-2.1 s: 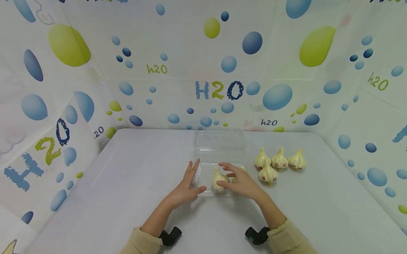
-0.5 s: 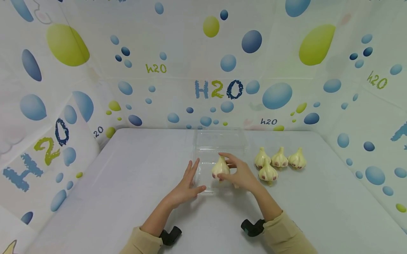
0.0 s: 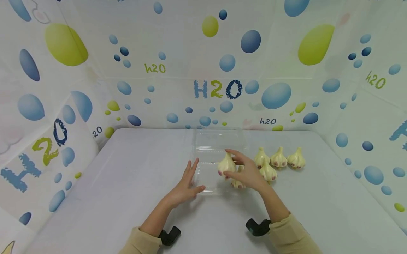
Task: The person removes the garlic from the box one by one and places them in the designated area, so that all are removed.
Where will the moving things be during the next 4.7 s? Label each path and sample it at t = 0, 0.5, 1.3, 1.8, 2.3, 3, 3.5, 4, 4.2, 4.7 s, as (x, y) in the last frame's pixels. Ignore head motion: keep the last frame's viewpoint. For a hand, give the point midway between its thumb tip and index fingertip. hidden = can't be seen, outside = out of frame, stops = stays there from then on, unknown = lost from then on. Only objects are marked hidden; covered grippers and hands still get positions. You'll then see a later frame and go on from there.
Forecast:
garlic bulb: (226, 166) (237, 163) (259, 163) (275, 162) (284, 163) (286, 169) (285, 171) stops
right hand: (219, 161) (231, 158) (253, 157) (269, 157) (279, 158) (281, 163) (279, 166) stops

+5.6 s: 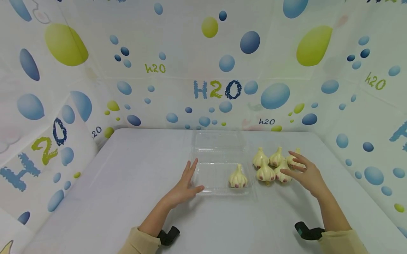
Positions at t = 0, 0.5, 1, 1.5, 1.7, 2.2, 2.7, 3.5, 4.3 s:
right hand: (280, 159) (274, 159) (264, 160) (253, 161) (249, 161) (241, 163) (233, 168) (228, 172) (223, 172)

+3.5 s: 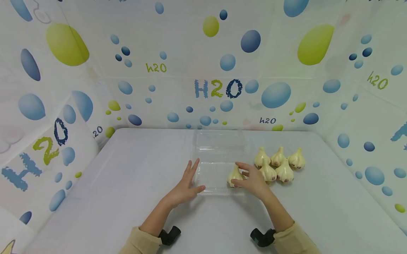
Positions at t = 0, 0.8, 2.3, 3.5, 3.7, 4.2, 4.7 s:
garlic bulb: (236, 178) (231, 176) (236, 168) (261, 162) (267, 163) (277, 162) (286, 161)
right hand: (229, 171) (224, 172) (230, 165) (256, 157) (262, 158) (271, 157) (281, 157)

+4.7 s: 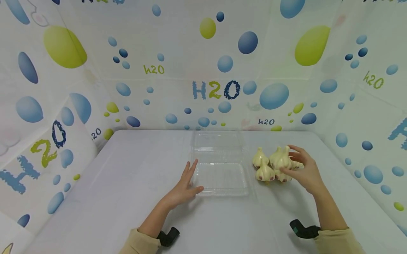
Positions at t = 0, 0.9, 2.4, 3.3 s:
garlic bulb: (284, 161) (299, 161) (301, 170) (300, 171)
right hand: (279, 156) (294, 156) (297, 167) (296, 168)

